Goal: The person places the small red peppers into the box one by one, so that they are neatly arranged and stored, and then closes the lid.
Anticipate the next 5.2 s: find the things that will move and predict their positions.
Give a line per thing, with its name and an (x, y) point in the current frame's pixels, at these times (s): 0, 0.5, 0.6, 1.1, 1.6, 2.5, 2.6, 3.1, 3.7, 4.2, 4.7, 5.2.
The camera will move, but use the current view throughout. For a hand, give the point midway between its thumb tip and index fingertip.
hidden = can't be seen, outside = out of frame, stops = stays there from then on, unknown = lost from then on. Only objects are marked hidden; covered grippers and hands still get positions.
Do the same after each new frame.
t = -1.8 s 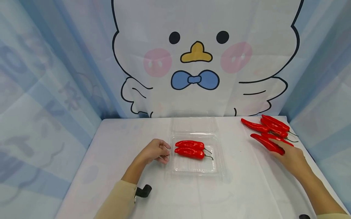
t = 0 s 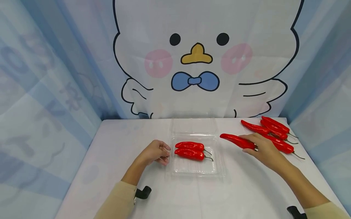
slender red pepper: (238, 141) (228, 142) (225, 142) (216, 142) (209, 144) (198, 151) (197, 152) (193, 156) (191, 161) stops
right hand: (242, 145) (232, 145) (229, 145) (221, 145) (213, 146) (204, 151) (203, 153) (199, 157) (197, 161) stops

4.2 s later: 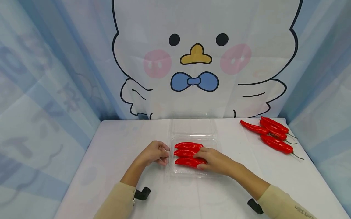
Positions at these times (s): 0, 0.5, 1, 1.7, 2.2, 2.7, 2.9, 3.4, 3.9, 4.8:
right hand: (196, 163) (196, 163) (196, 163) (196, 164) (196, 164) (196, 164) (196, 164) (200, 161) (208, 152) (231, 147)

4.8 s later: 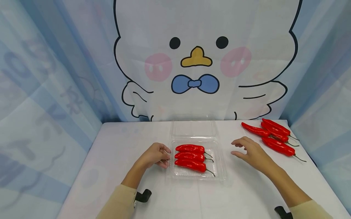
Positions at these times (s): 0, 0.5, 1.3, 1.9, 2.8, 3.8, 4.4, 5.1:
right hand: (232, 149) (247, 148) (269, 145) (279, 147) stops

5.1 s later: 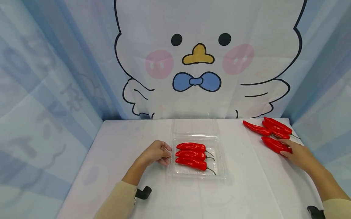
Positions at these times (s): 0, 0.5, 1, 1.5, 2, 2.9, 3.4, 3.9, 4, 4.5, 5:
plump red pepper: (277, 146) (277, 146) (271, 143) (258, 142) (246, 141) (226, 139) (213, 144) (204, 149) (202, 151) (196, 157) (192, 162)
right hand: (280, 148) (279, 148) (273, 147) (261, 144) (248, 143) (230, 142) (218, 145) (208, 151) (206, 153) (200, 158) (196, 163)

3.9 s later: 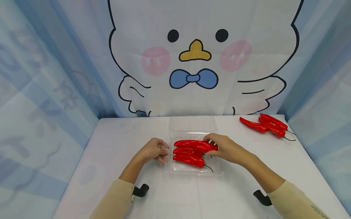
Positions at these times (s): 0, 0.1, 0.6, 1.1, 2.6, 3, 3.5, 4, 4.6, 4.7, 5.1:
plump red pepper: (201, 147) (199, 148) (194, 155) (190, 160) (187, 166) stops
right hand: (205, 149) (203, 151) (197, 156) (193, 161) (191, 166) (192, 166) (194, 166) stops

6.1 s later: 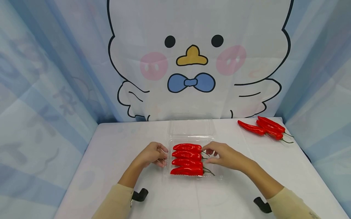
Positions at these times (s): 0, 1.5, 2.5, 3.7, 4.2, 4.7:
right hand: (205, 156) (234, 135) (247, 124) (249, 126) stops

